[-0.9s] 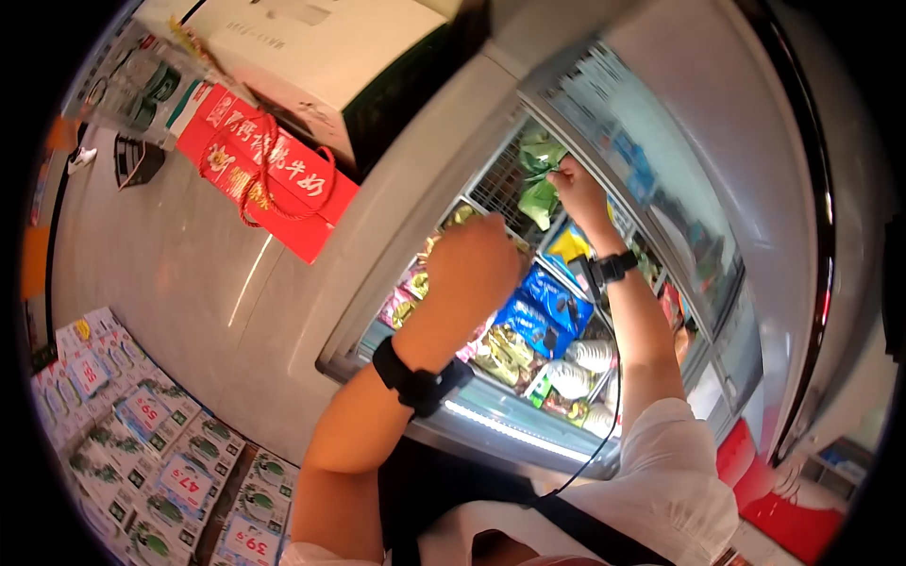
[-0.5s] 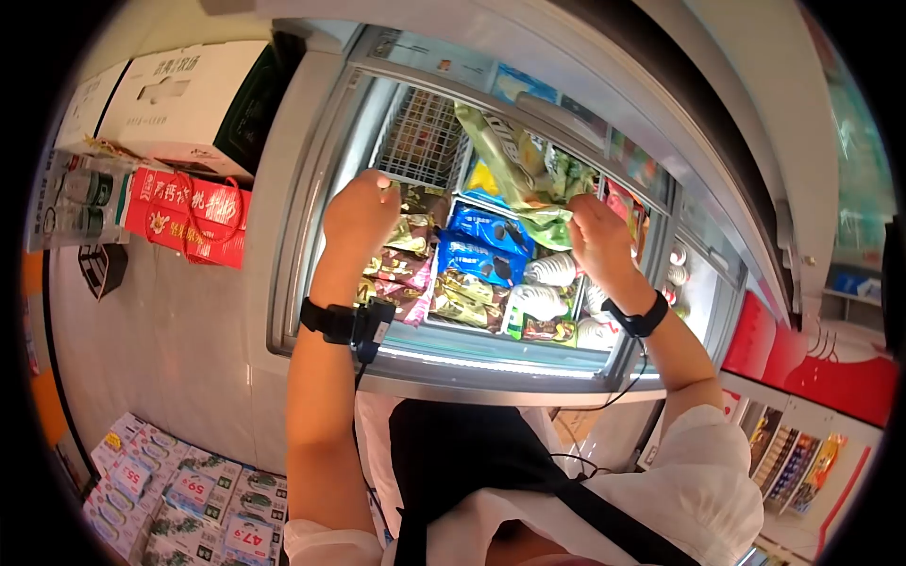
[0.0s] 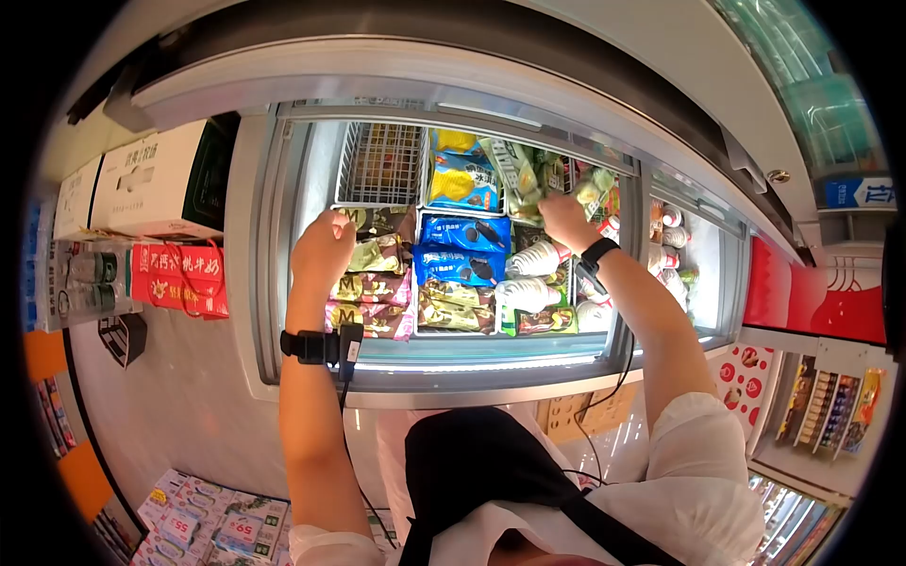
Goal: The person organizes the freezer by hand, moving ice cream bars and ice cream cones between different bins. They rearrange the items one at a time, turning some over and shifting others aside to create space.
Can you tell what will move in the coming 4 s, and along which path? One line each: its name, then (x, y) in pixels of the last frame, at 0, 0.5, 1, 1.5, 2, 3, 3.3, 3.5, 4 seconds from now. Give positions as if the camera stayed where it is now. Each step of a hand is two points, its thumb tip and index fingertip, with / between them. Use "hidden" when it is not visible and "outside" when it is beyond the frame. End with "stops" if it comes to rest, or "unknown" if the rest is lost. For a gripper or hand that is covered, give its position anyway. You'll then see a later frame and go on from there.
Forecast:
white swirl ice cream cone: (538, 258) (538, 258) (528, 263) (372, 172) (369, 174) stops
white swirl ice cream cone: (527, 294) (527, 294) (527, 294) (527, 294) (491, 264) (391, 182) (386, 174) (390, 187) (399, 175)
right hand: (551, 216)/(552, 214) (549, 199)/(562, 170) (546, 271)/(533, 249) (395, 165)/(373, 150) (368, 169)/(353, 168) (412, 188)/(399, 170) (383, 161)/(372, 163) (382, 174)/(378, 174) (408, 211)/(400, 191)

